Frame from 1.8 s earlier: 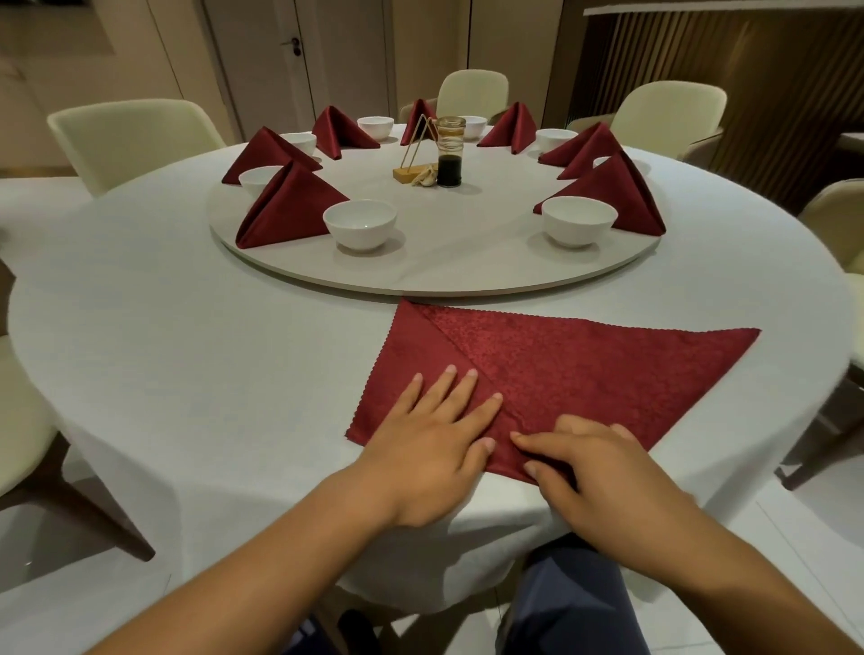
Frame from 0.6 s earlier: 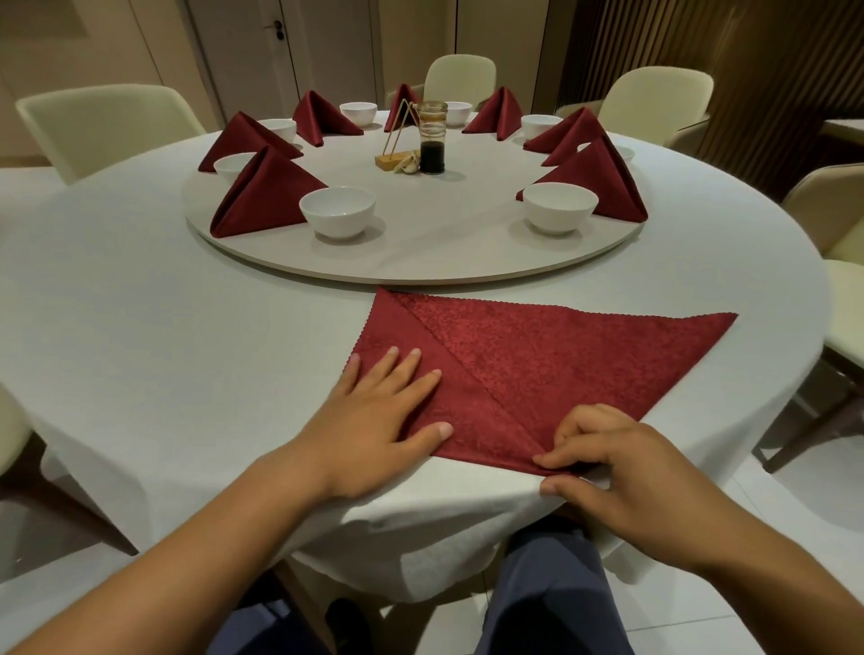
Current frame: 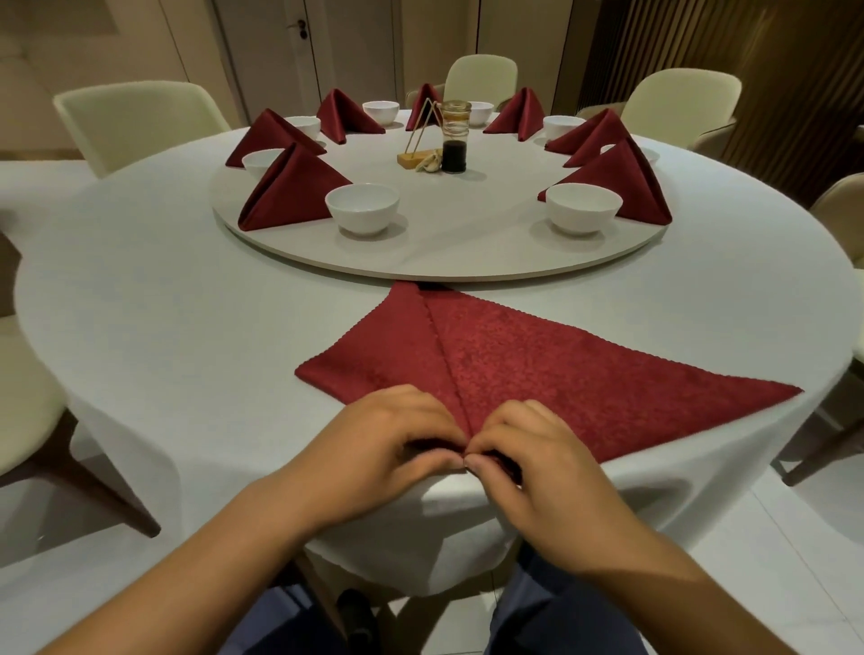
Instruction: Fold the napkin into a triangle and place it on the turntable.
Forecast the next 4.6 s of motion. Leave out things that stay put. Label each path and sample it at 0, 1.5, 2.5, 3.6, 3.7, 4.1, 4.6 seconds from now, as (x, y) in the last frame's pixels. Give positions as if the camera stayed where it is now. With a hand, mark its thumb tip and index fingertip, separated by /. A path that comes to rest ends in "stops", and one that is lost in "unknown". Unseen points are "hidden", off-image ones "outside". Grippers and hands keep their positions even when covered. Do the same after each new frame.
dark red cloth napkin: (506, 371) (415, 358) (425, 351) (476, 388) stops
left hand: (466, 458)/(471, 448) (442, 478)/(436, 391) (446, 472)/(452, 387) (437, 429)/(449, 391) (439, 430)/(453, 379) (441, 430)/(453, 372) (447, 432)/(454, 364)
right hand: (468, 459)/(462, 463) (432, 352)/(445, 337) (496, 407)/(484, 384) (542, 319)/(541, 303) (544, 310)/(551, 298) (541, 316)/(533, 314) (522, 315)/(530, 310)

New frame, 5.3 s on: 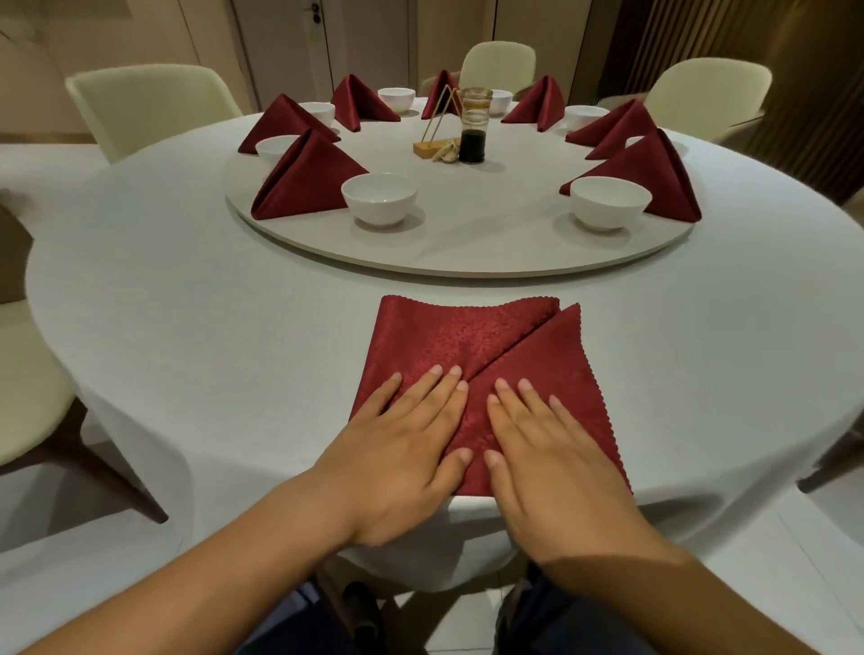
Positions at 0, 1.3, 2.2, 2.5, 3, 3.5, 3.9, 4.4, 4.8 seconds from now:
dark red cloth napkin: (486, 385) (488, 388) (478, 386) (513, 424) (495, 381) (480, 355) (481, 350) (480, 333) (480, 332)
left hand: (468, 448)/(471, 376) (451, 477)/(455, 445) (408, 433)/(420, 425) (411, 389)/(393, 411) (397, 341)/(395, 319) (408, 336)/(413, 330) (421, 398)/(432, 379) (423, 346)/(417, 348) (425, 345)/(415, 333)
right hand: (492, 451)/(495, 420) (478, 466)/(472, 464) (555, 448)/(547, 459) (587, 377)/(579, 405) (550, 320)/(544, 308) (527, 310)/(527, 312) (540, 414)/(535, 406) (540, 348)/(537, 350) (541, 346)/(538, 338)

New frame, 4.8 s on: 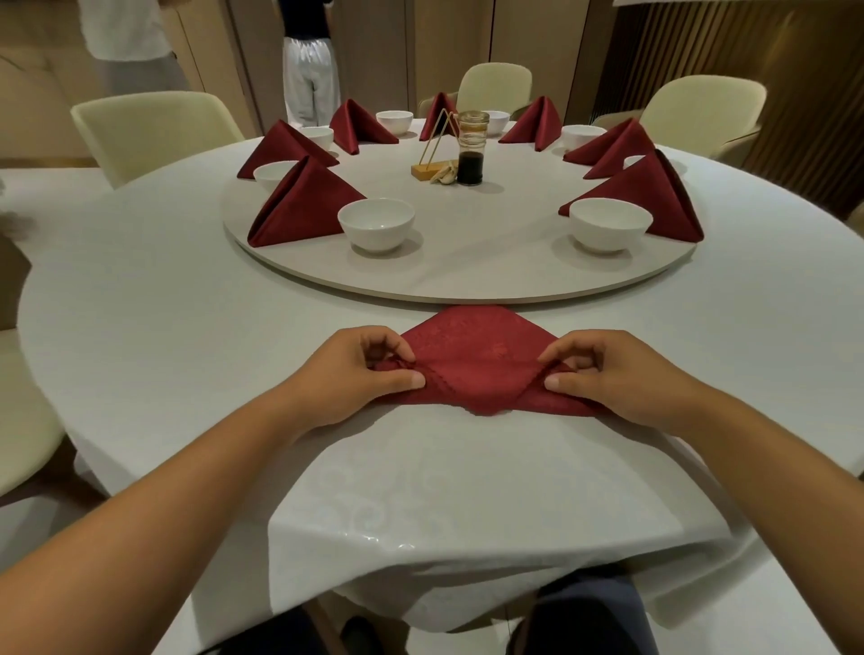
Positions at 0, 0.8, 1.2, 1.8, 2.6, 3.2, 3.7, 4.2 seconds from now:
dark red cloth napkin: (479, 365) (480, 386) (491, 417) (494, 403) (499, 419) (506, 420) (515, 422) (525, 423)
left hand: (423, 379)/(412, 366) (412, 389)/(422, 397) (423, 425)/(436, 432) (426, 391)/(453, 373) (432, 396)/(467, 373) (493, 406)/(496, 366) (516, 432)/(514, 373) (513, 438)/(505, 374)
right hand: (543, 378)/(540, 370) (534, 372)/(550, 390) (550, 399)/(569, 416) (553, 373)/(567, 386) (552, 384)/(568, 402) (545, 383)/(567, 401) (543, 378)/(559, 380) (587, 492)/(570, 408)

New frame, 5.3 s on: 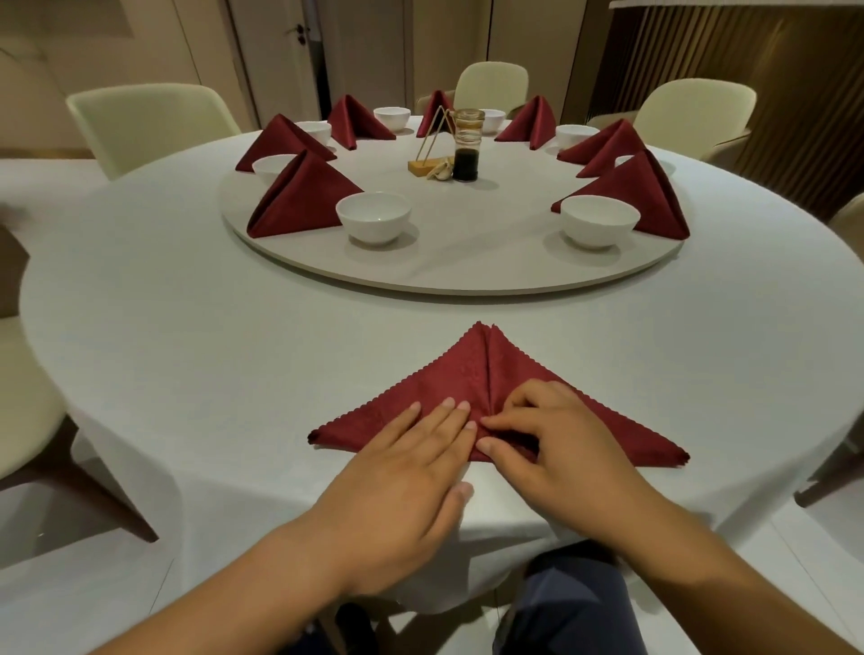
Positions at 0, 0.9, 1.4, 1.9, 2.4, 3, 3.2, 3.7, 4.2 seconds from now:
dark red cloth napkin: (489, 398) (502, 402) (502, 408) (503, 399) (498, 400) (503, 398) (508, 395) (498, 383) (486, 388)
left hand: (471, 477)/(480, 413) (476, 402)/(503, 362) (500, 370)/(501, 329) (480, 408)/(487, 404) (495, 455)/(490, 425) (494, 466)/(514, 433) (534, 467)/(520, 439) (451, 385)/(462, 403) (457, 390)/(448, 333)
right hand: (478, 441)/(472, 418) (494, 477)/(476, 425) (502, 469)/(478, 434) (502, 475)/(477, 424) (600, 463)/(587, 440) (606, 453)/(610, 463) (594, 473)/(597, 483) (539, 430)/(532, 378) (530, 372)/(510, 376)

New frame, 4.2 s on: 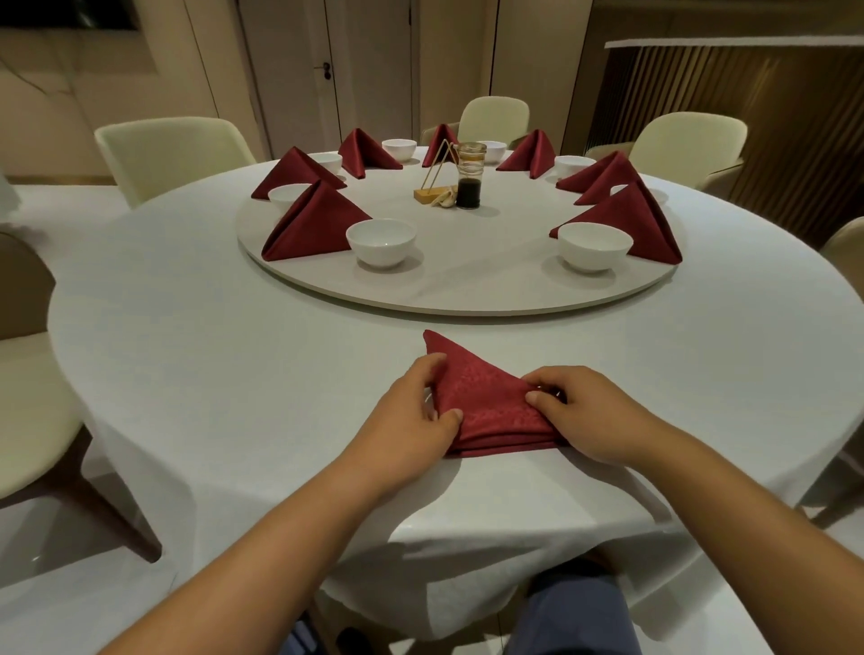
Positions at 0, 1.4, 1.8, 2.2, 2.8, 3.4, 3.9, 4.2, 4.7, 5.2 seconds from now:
dark red cloth napkin: (486, 402) (489, 404) (498, 405) (475, 381) (484, 404) (491, 401) (479, 399) (465, 382) (478, 415) (485, 418)
left hand: (457, 404)/(449, 351) (489, 403)/(494, 360) (492, 408)/(492, 361) (521, 435)/(540, 391) (439, 363)/(436, 330) (489, 452)/(496, 394) (476, 449)/(467, 390) (466, 425)/(434, 417) (463, 387)/(466, 344) (485, 363)/(481, 341)
right hand: (528, 387)/(509, 392) (508, 388)/(496, 364) (518, 447)/(518, 385) (540, 456)/(538, 386) (541, 455)/(536, 389) (523, 459)/(520, 390) (499, 455)/(486, 425) (475, 431)/(474, 425) (496, 377)/(504, 379) (491, 350)/(476, 329)

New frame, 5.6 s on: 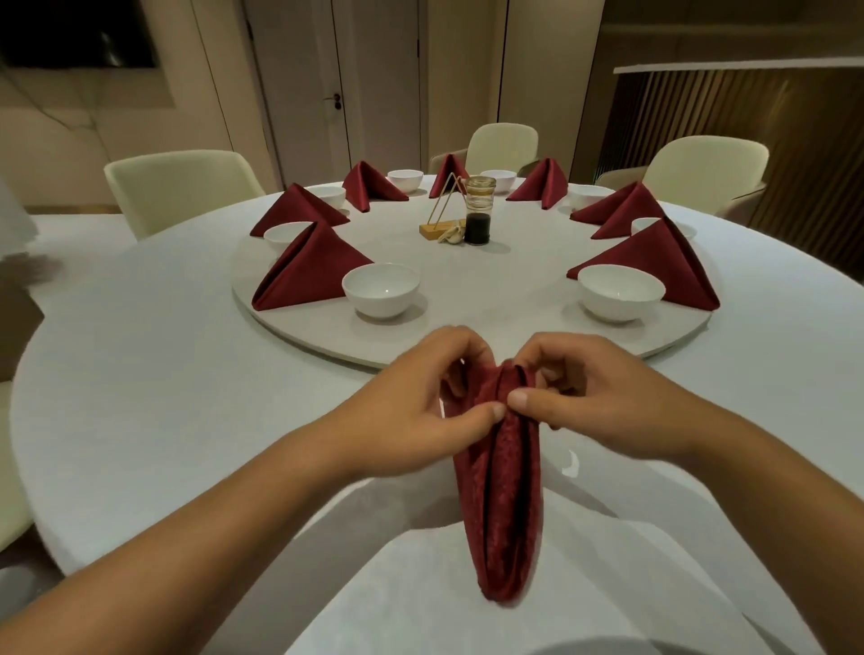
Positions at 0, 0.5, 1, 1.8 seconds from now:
dark red cloth napkin: (499, 473) (494, 306) (494, 303) (492, 295)
left hand: (501, 407)/(493, 377) (498, 262)/(490, 252) (498, 278)/(483, 235) (506, 388)/(490, 337)
right hand: (506, 398)/(509, 393) (496, 255)/(508, 262) (494, 264)/(507, 250) (509, 379)/(497, 336)

